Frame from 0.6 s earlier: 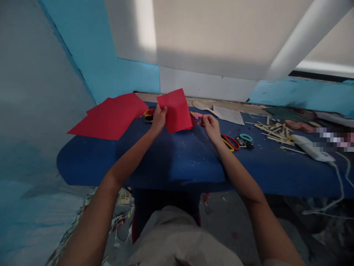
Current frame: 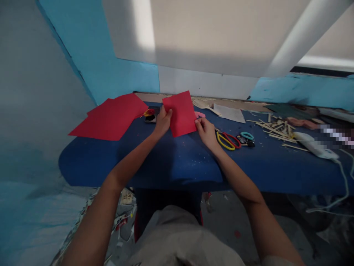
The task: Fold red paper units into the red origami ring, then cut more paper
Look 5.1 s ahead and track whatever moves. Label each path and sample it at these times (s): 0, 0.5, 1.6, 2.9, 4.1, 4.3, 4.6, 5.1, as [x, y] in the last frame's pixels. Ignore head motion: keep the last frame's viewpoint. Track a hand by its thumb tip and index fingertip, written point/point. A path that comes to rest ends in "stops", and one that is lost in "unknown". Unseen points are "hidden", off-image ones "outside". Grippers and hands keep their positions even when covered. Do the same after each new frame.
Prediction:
small red paper sheet: [180, 114] [182, 114] hidden [164, 102] [170, 98] [173, 101] stops
large red and yellow scissors: [220, 134] [220, 134] [220, 134] [194, 137] [200, 127] [199, 125] [200, 124] [196, 126]
right hand: [194, 120]/[196, 127] [193, 111]/[197, 121] [206, 109]/[205, 118] [219, 133]/[180, 151] [218, 126]/[195, 137] [220, 125]/[194, 136] [223, 122]/[190, 134] [221, 123]/[189, 134]

